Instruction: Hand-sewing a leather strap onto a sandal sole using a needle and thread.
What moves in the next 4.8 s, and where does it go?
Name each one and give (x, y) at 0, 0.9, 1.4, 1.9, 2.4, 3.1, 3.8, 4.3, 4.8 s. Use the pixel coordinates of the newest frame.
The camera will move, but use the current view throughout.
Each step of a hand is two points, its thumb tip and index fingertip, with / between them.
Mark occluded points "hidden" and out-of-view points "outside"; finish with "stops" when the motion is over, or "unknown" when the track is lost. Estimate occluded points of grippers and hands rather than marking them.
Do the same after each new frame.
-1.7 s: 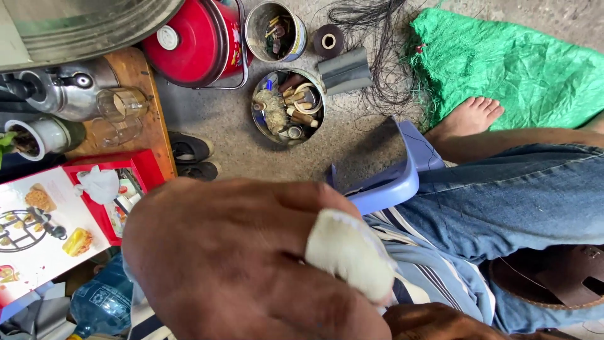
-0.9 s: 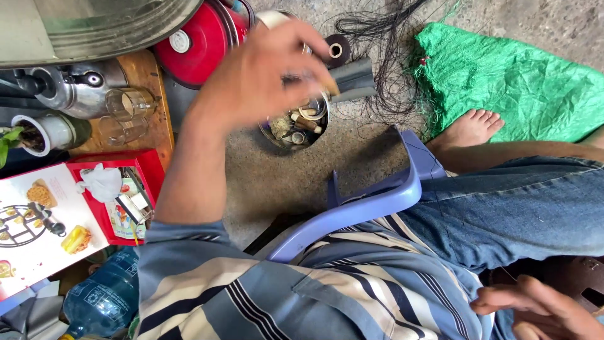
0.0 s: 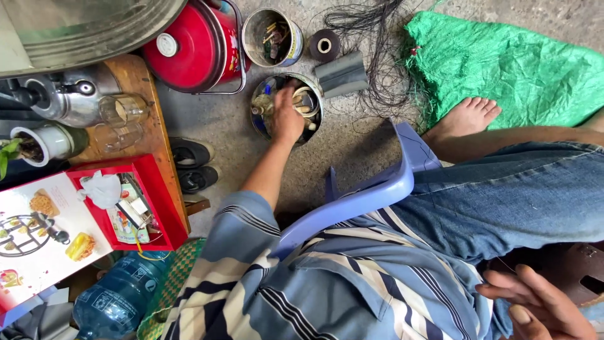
wooden-handled stitching awl: hidden hidden hidden hidden hidden hidden (368, 90) outside outside
left hand: (294, 113)/(288, 85) (312, 90)/(294, 90) (295, 87)/(282, 86) (295, 88)/(291, 85) (287, 86)/(288, 85) (292, 94)/(292, 90) (370, 107)/(360, 87) (564, 318)/(556, 299) (592, 317)/(600, 302)
right hand: (522, 311)/(522, 265) (525, 314)/(536, 271) (519, 311)/(531, 267) (525, 316)/(536, 269) (529, 309)/(537, 269) (522, 305)/(529, 266) (501, 294)/(500, 259) outside/(599, 328) outside/(575, 327)

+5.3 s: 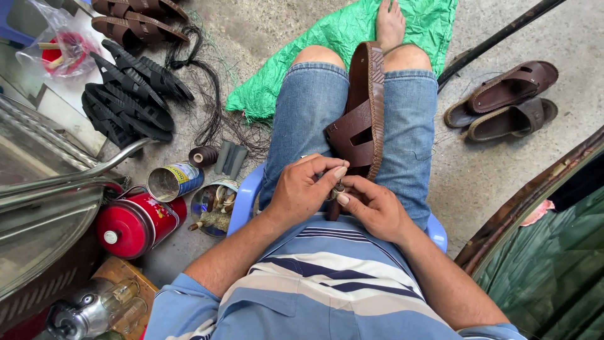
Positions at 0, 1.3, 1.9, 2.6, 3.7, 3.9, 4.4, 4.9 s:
wooden-handled stitching awl: (336, 196) (406, 153) (404, 152) (395, 151) (385, 152) (388, 154) (401, 140) (394, 137)
left hand: (343, 168)/(346, 162) (373, 174)/(367, 134) (368, 175)/(367, 131) (373, 173)/(370, 133) (344, 183)/(337, 164) (344, 183)/(342, 174) (355, 183)/(361, 178) (362, 167)/(343, 159)
right hand: (337, 198)/(333, 186) (417, 162)/(386, 145) (414, 165)/(383, 146) (400, 169)/(383, 147) (391, 160)/(380, 146) (391, 155)/(383, 143) (398, 148)/(385, 142) (393, 149)/(377, 145)

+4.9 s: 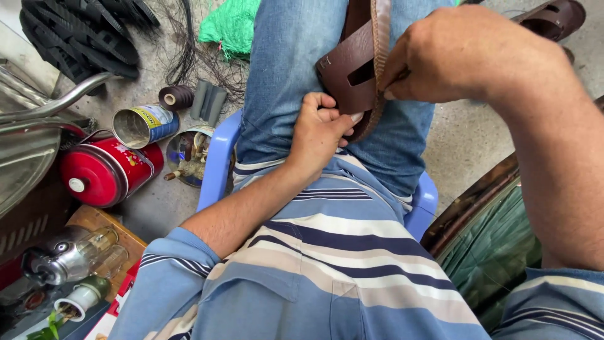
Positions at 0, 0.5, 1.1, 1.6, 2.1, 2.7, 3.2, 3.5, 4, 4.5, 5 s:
brown leather sandal: (359, 64) (356, 61) (358, 36) (361, 38) (358, 42) (354, 46) (353, 53) (352, 47) (359, 42) (363, 38) (357, 41)
wooden-handled stitching awl: (398, 76) (386, 92) (403, 81) (397, 94) (407, 94) (418, 93) (411, 100) (434, 76) (393, 102) (390, 97) (373, 94)
left hand: (356, 114)/(334, 105) (355, 114)/(333, 102) (380, 122)/(376, 70) (358, 121)/(360, 115) (347, 134)/(349, 117) (315, 165)/(327, 184) (338, 128)/(343, 123) (246, 128)/(261, 129) (348, 97)/(353, 78) (352, 95)/(352, 90) (333, 113)/(331, 95)
right hand: (396, 92)/(376, 87) (386, 95)/(371, 89) (436, 100)/(399, 70) (382, 105)/(387, 95) (457, 85)/(444, 59) (386, 95)/(386, 93) (376, 100)/(376, 97) (424, 89)/(415, 58) (402, 111)/(374, 90) (401, 113)/(375, 88) (374, 98)/(373, 89)

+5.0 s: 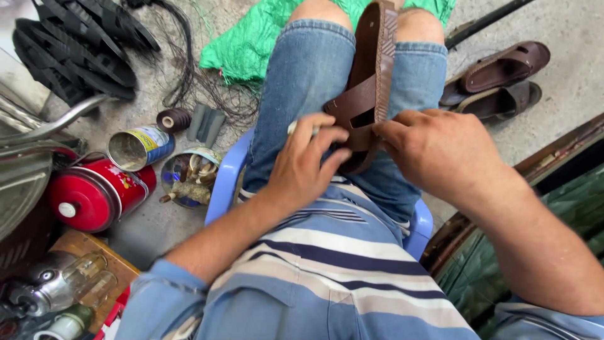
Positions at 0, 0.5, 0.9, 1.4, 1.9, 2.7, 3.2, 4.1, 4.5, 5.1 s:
wooden-handled stitching awl: (380, 137) (387, 127) (386, 119) (386, 131) (412, 125) (406, 140) (409, 133) (414, 123) (418, 131) (421, 126)
left hand: (344, 152)/(342, 136) (331, 195)/(337, 192) (348, 163)/(333, 153) (357, 156)/(338, 146) (386, 163)/(378, 117) (364, 161)/(369, 157) (347, 170)/(340, 152) (296, 189)/(300, 180) (159, 154)/(142, 157) (334, 216)/(349, 230)
right hand: (382, 141)/(380, 131) (388, 133)/(380, 132) (388, 130)/(377, 135) (384, 138)/(380, 140) (438, 134)/(404, 118) (388, 148)/(392, 138) (599, 93)/(603, 58) (383, 126)/(384, 121) (388, 133)/(387, 129) (391, 128)/(391, 124)

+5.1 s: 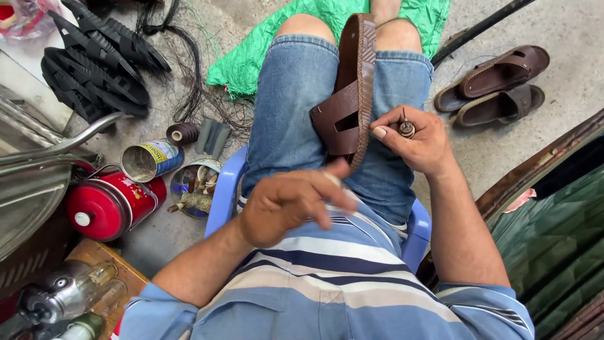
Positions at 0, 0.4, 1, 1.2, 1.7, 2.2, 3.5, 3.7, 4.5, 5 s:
wooden-handled stitching awl: (406, 127) (405, 138) (413, 167) (424, 153) (396, 142) (394, 142) (380, 135) (380, 131) (390, 115) (380, 118)
left hand: (309, 205)/(328, 222) (342, 165)/(340, 164) (247, 161)/(247, 166) (287, 148)/(289, 136) (361, 166)/(345, 136) (366, 163)/(349, 140) (334, 166)/(331, 152) (317, 176)/(321, 167) (350, 157)/(331, 153) (353, 147)/(336, 139)
right hand: (377, 130)/(377, 126) (374, 138)/(375, 133) (395, 174)/(389, 159) (421, 157)/(403, 130) (402, 152)/(375, 133) (405, 151)/(375, 132) (387, 144)/(381, 133) (385, 137)/(376, 125) (386, 129)/(375, 126) (382, 128)/(379, 129)

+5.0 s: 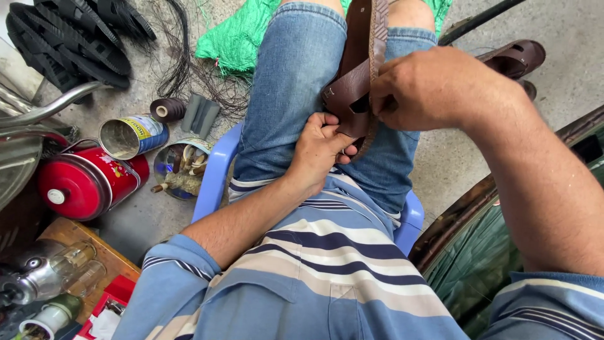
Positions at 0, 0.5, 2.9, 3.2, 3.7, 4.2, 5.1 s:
brown leather sandal: (357, 80) (356, 88) (351, 93) (356, 84) (361, 69) (363, 72) (361, 78)
wooden-handled stitching awl: (387, 102) (389, 118) (390, 83) (404, 96) (453, 104) (406, 130) (395, 144)
left hand: (354, 132)/(336, 123) (351, 141)/(331, 133) (347, 121)/(326, 107) (350, 132)/(332, 123) (378, 120)/(382, 107) (369, 128)/(374, 120) (356, 151)/(360, 147)
right hand: (388, 113)/(385, 114) (385, 123)/(377, 114) (383, 91)/(375, 93) (424, 106)/(390, 89) (445, 112)/(411, 86) (375, 133)/(375, 111) (375, 147)/(378, 138)

